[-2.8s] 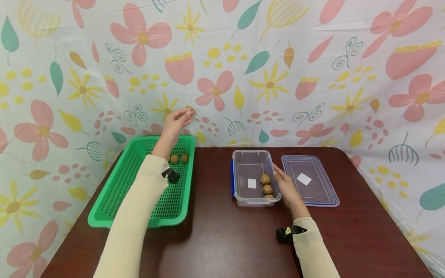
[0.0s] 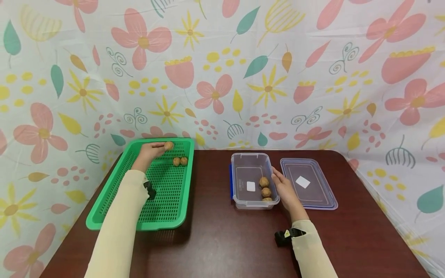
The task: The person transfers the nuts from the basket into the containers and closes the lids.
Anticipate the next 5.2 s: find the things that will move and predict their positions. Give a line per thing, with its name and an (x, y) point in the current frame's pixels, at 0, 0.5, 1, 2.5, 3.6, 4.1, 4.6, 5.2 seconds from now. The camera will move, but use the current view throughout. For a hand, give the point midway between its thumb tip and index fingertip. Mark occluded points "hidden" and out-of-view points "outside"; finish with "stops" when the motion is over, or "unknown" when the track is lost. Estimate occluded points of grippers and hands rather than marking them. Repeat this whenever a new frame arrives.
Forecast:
brown walnut: (169, 146) (179, 129) (202, 125) (259, 162) (261, 170) (261, 173) stops
left hand: (173, 144) (184, 130) (206, 125) (264, 161) (267, 171) (266, 173) (264, 163) (247, 137)

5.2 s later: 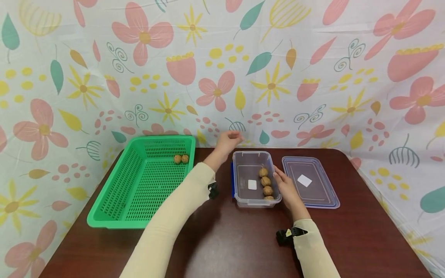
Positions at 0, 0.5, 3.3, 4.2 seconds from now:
brown walnut: (177, 159) hidden (176, 143) (196, 120)
left hand: (249, 135) (213, 122) (181, 140) (202, 120)

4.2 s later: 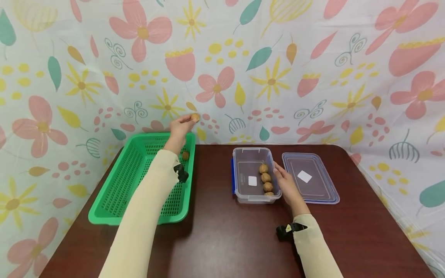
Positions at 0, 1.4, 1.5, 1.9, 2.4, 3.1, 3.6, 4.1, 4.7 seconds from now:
brown walnut: (195, 117) (248, 142) (252, 144) (259, 156) (259, 163) (257, 166) stops
left hand: (202, 117) (254, 142) (257, 146) (265, 156) (265, 163) (263, 164) (262, 156) (254, 135) (219, 119)

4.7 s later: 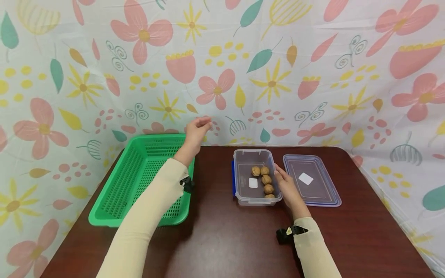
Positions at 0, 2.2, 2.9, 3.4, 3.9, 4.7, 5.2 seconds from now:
brown walnut: hidden (186, 156) (183, 148) (186, 136) (202, 118) (247, 134) (261, 162)
left hand: (219, 121) (192, 156) (188, 143) (190, 135) (207, 118) (251, 133) (265, 162)

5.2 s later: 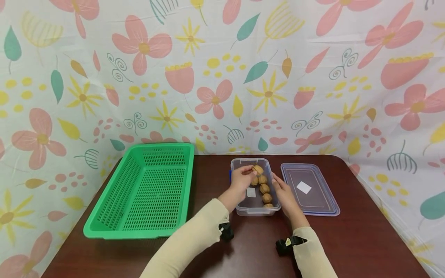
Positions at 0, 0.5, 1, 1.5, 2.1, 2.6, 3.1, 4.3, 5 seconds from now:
brown walnut: (258, 170) (259, 184) (258, 190) (256, 200) stops
clear plastic lid with blue rim: (309, 188) (309, 188) (309, 188) (309, 188) (309, 188) (309, 188) (309, 188) (311, 188) (304, 168)
left hand: (263, 170) (264, 183) (262, 186) (263, 182) (285, 182) (314, 202) unknown
right hand: (280, 176) (280, 177) (280, 176) (280, 177) (300, 174) (343, 182) unknown

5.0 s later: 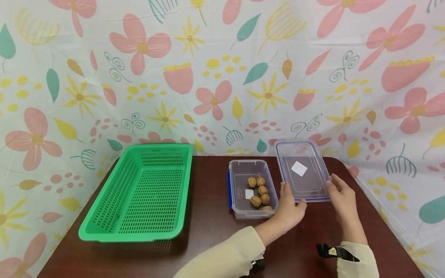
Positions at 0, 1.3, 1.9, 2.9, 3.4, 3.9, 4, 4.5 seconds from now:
clear plastic lid with blue rim: (303, 171) (261, 151) (259, 154) (258, 180) (255, 183) stops
left hand: (303, 189) (248, 162) (237, 160) (240, 172) (240, 173) stops
right hand: (338, 177) (291, 154) (293, 153) (283, 163) (279, 166) (277, 169) unknown

